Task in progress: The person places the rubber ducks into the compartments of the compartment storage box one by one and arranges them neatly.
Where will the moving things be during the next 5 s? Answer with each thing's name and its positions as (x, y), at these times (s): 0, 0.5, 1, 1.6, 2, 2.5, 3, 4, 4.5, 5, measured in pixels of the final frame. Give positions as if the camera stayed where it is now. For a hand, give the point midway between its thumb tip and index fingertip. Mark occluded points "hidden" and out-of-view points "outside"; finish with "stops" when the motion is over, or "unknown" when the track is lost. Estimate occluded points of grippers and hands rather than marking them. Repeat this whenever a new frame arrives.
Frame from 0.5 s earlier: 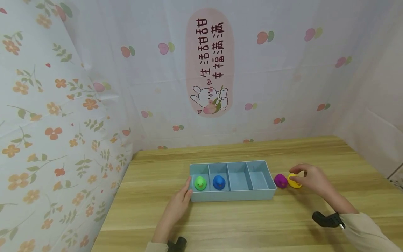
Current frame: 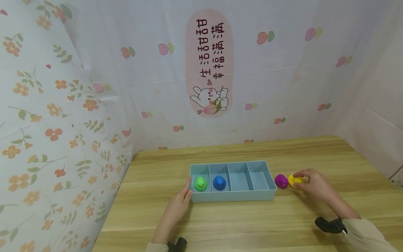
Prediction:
yellow rubber duck: (295, 181) (296, 180) (296, 180) (297, 180) (297, 177) (295, 173) (289, 171) (277, 170) (268, 171) (260, 172)
right hand: (296, 182) (298, 182) (298, 182) (300, 182) (301, 179) (299, 175) (293, 173) (280, 172) (271, 173) (263, 174)

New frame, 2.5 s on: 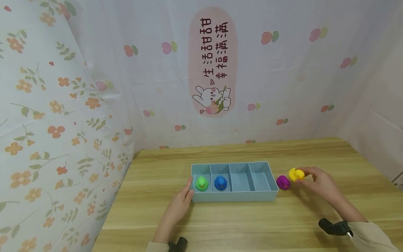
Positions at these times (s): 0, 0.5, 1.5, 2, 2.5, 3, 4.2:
yellow rubber duck: (297, 175) (291, 173) (278, 172) (270, 172) (261, 173) (252, 172) (240, 177)
right hand: (300, 177) (294, 174) (282, 173) (273, 174) (264, 175) (255, 174) (243, 180)

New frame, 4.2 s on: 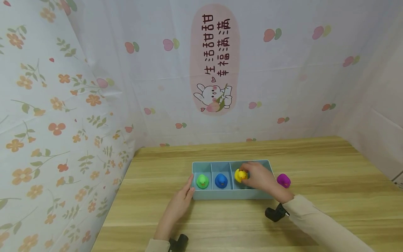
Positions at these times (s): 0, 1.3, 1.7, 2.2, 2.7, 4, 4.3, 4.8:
right hand: (244, 178) (243, 182) (242, 179) (245, 177) (251, 174) (283, 174) (284, 178) (285, 182)

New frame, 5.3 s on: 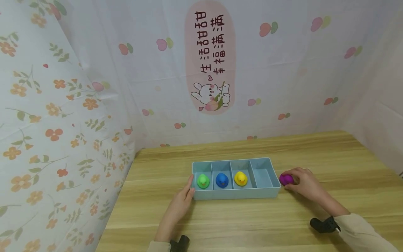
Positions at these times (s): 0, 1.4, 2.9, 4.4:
purple rubber duck: (286, 180) (287, 171) (268, 166) (261, 176)
right hand: (287, 182) (289, 173) (271, 168) (264, 179)

